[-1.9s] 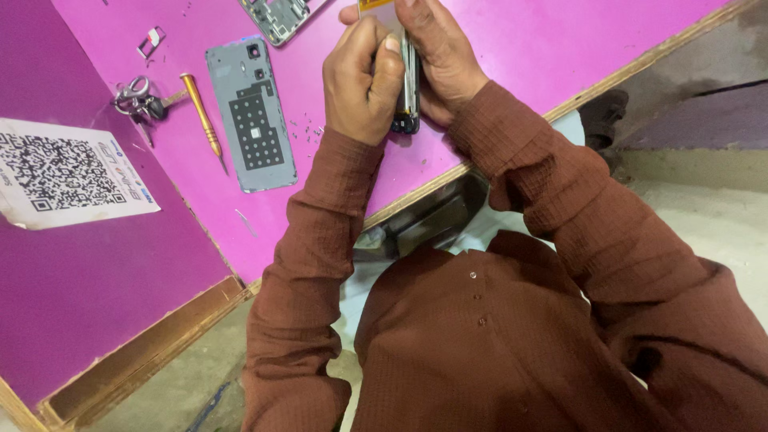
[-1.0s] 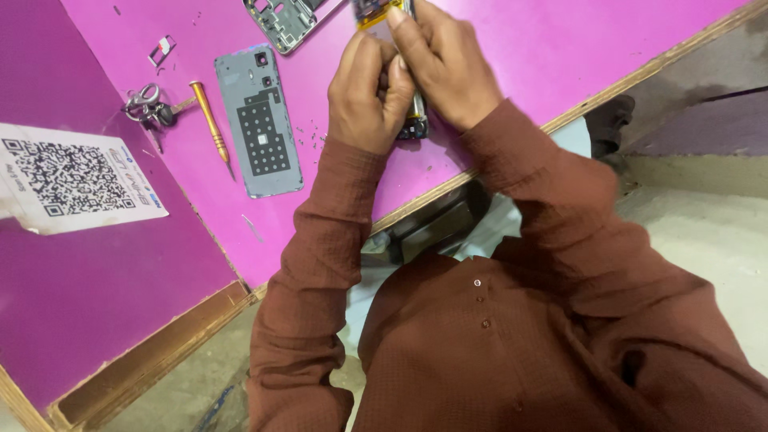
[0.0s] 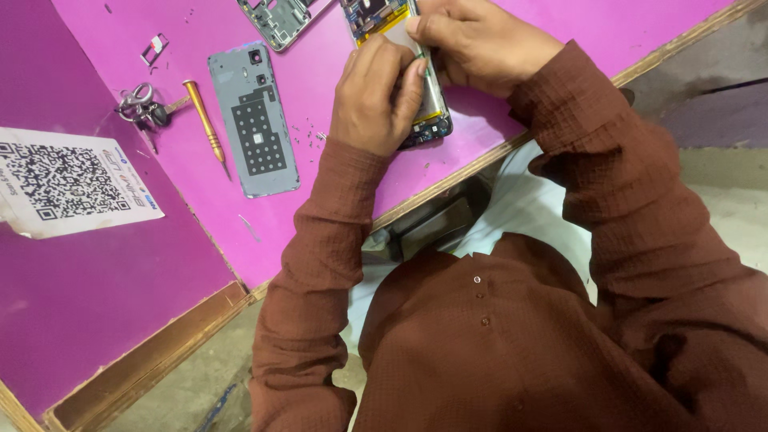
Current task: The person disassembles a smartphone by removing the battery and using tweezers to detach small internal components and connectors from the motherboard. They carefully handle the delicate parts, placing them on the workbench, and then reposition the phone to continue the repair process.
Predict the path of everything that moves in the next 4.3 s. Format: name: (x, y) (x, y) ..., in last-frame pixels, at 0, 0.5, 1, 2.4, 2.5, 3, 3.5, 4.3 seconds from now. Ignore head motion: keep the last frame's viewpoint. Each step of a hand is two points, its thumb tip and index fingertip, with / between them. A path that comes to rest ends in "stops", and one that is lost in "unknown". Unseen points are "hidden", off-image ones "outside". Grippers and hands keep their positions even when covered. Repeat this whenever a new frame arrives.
opened smartphone body: (400, 65) (397, 57) (396, 59) (409, 55) (427, 60) (460, 78) (448, 68) (451, 63)
white battery with yellow edges: (406, 60) (400, 58) (398, 59) (344, 80) (358, 82) (391, 98) (385, 87) (385, 74)
small metal shield plate: hidden hidden hidden hidden hidden (449, 154) (440, 142) (436, 134)
left hand: (422, 63)/(406, 67) (405, 61)/(392, 75) (400, 61)/(385, 75) (326, 85)/(285, 73) (341, 93)/(305, 66) (374, 110)/(365, 85) (396, 108)/(367, 70) (415, 118)/(386, 79)
right hand: (412, 20)/(417, 42) (410, 32)/(400, 55) (410, 31)/(403, 57) (442, 21)/(419, 38) (461, 32)/(435, 49) (488, 57)/(469, 66) (479, 60)/(485, 17) (482, 110)/(471, 90)

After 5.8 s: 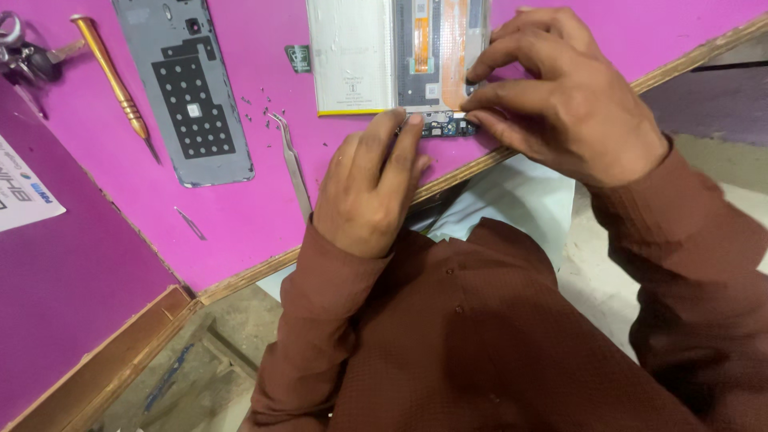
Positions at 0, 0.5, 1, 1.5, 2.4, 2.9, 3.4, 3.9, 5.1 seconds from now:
opened smartphone body: (442, 42) (435, 60) (431, 65) (430, 71) (430, 73) (427, 75) (430, 73) (429, 71) (434, 64)
left hand: (427, 162)/(415, 118) (415, 151)/(420, 112) (413, 151)/(415, 115) (415, 155)/(412, 121) (418, 152)/(414, 110) (417, 150)/(411, 114) (419, 147)/(411, 112) stops
right hand: (475, 119)/(465, 98) (468, 129)/(467, 104) (463, 133)/(458, 108) (475, 132)/(459, 114) (473, 132)/(456, 113) (464, 135)/(455, 117) (477, 125)/(469, 99) stops

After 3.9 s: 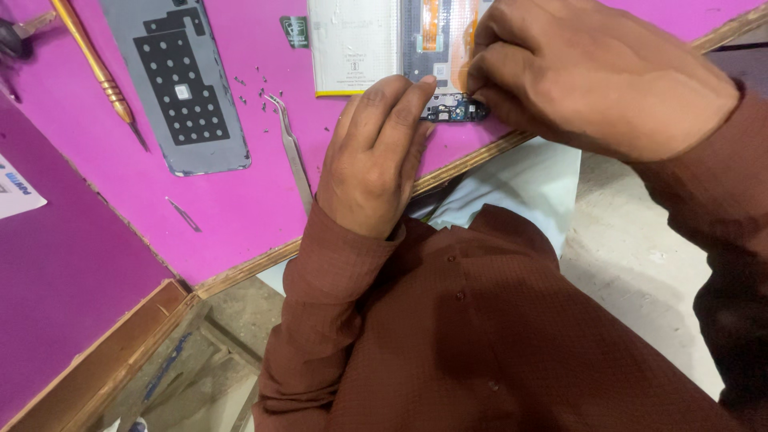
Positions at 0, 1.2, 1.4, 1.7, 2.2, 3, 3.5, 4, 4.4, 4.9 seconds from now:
opened smartphone body: (440, 38) (447, 30) (446, 27) (447, 24) (453, 24) (459, 41) (455, 23) (453, 9) (445, 30) (447, 39)
curved metal tweezers: (294, 156) (294, 156) (294, 156) (294, 156) (294, 156) (311, 162) (292, 140) (347, 165) (385, 135) (416, 137)
left hand: (431, 122)/(425, 82) (432, 117)/(429, 73) (432, 114)/(430, 69) (434, 116)/(433, 70) (376, 123)/(392, 97) (335, 148)/(271, 117) (305, 173)/(296, 127) (382, 154)/(374, 125) (410, 135)/(400, 110) (420, 140)/(423, 110)
right hand: (489, 101)/(482, 70) (493, 96)/(490, 68) (481, 106)/(490, 79) (485, 83)/(498, 72) outside/(534, 8) (474, 129)/(500, 79) (474, 101)/(492, 73) (448, 105)/(479, 72) (438, 125)/(469, 86) (442, 123)/(456, 98)

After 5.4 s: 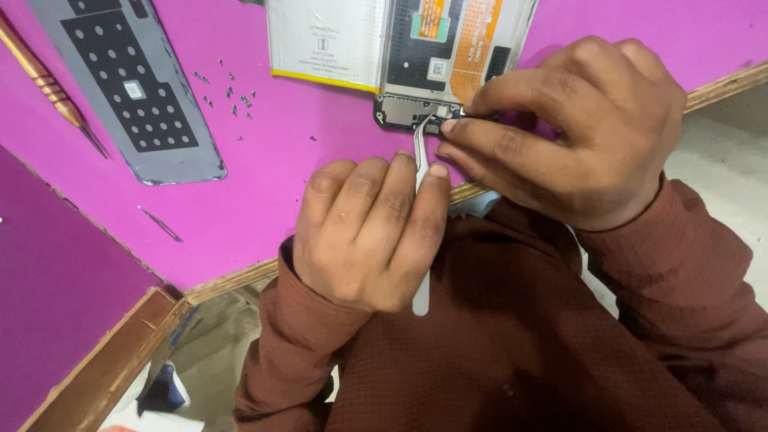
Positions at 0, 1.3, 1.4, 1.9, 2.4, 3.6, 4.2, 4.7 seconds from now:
opened smartphone body: (451, 43) (453, 60) (453, 61) (453, 57) (459, 39) (454, 13) outside outside
curved metal tweezers: (422, 210) (417, 220) (416, 220) (419, 219) (427, 239) (337, 273) (336, 278) (330, 239)
left hand: (432, 185)/(434, 158) (426, 186)/(422, 176) (427, 180)/(424, 171) (429, 189)/(429, 169) (427, 201)/(432, 184) (344, 219)/(331, 215) (353, 234)/(338, 220) (361, 206)/(334, 176)
right hand: (438, 154)/(457, 120) (442, 154)/(460, 124) (447, 157)/(458, 129) (460, 149)/(475, 116) (461, 135)/(481, 117) (458, 91)/(478, 83) (477, 87)/(486, 80) (442, 132)/(456, 96)

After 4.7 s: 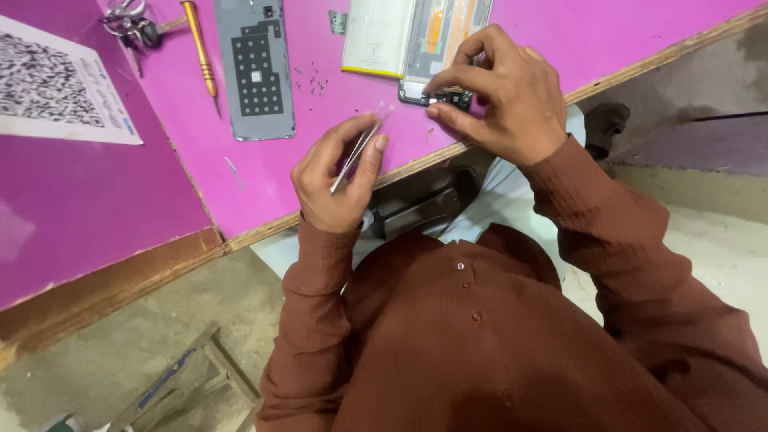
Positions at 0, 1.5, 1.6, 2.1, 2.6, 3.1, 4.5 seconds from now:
opened smartphone body: (446, 34) (431, 46) (432, 45) (437, 42) (439, 44) (439, 45) (443, 38)
curved metal tweezers: (359, 149) (391, 123) (383, 115) (400, 131) (412, 139) (379, 120) (378, 163)
left hand: (379, 139)/(366, 118) (432, 130)/(403, 97) (426, 128)/(394, 94) (433, 126)/(410, 98) (433, 133)/(419, 109) (420, 121)/(394, 101) (414, 154)/(384, 133)
right hand: (431, 116)/(438, 95) (423, 116)/(435, 82) (423, 115)/(433, 81) (425, 106)/(436, 74) (424, 103)/(443, 76) (425, 108)/(443, 78) (432, 100)/(446, 79)

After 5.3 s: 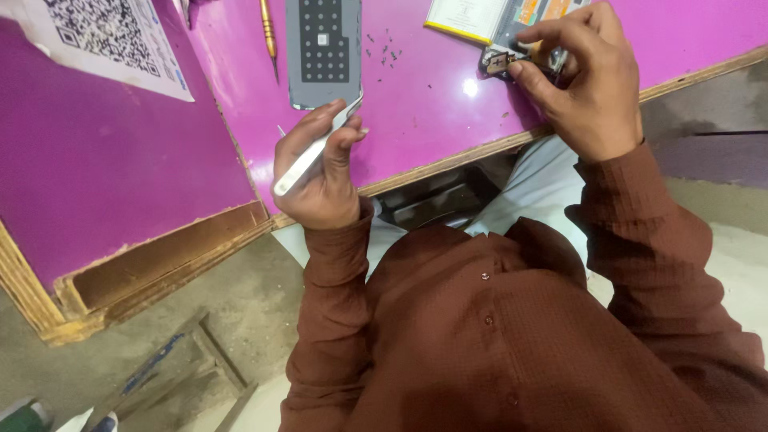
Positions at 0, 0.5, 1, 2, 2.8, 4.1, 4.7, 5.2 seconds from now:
opened smartphone body: (538, 22) (547, 23) (547, 23) (556, 27) (545, 26) (535, 20) (534, 30) (526, 48)
curved metal tweezers: (317, 146) (314, 147) (320, 146) (332, 140) (333, 140) (437, 145) (447, 120) (454, 98)
small metal shield plate: (502, 62) (442, 87) (386, 110) (392, 99) stops
left hand: (349, 132)/(328, 116) (343, 130)/(325, 116) (343, 132)/(326, 116) (356, 119)/(341, 110) (355, 116)/(343, 109) (462, 142)/(445, 112) (484, 125)/(460, 99) (492, 103)/(470, 87)
right hand: (518, 71)/(526, 47) (469, 103)/(474, 94) (403, 120)/(406, 109) (521, 108)/(547, 83) (532, 94)/(550, 74) (548, 63)/(544, 55) (539, 79)/(551, 75) (543, 77)/(547, 67)

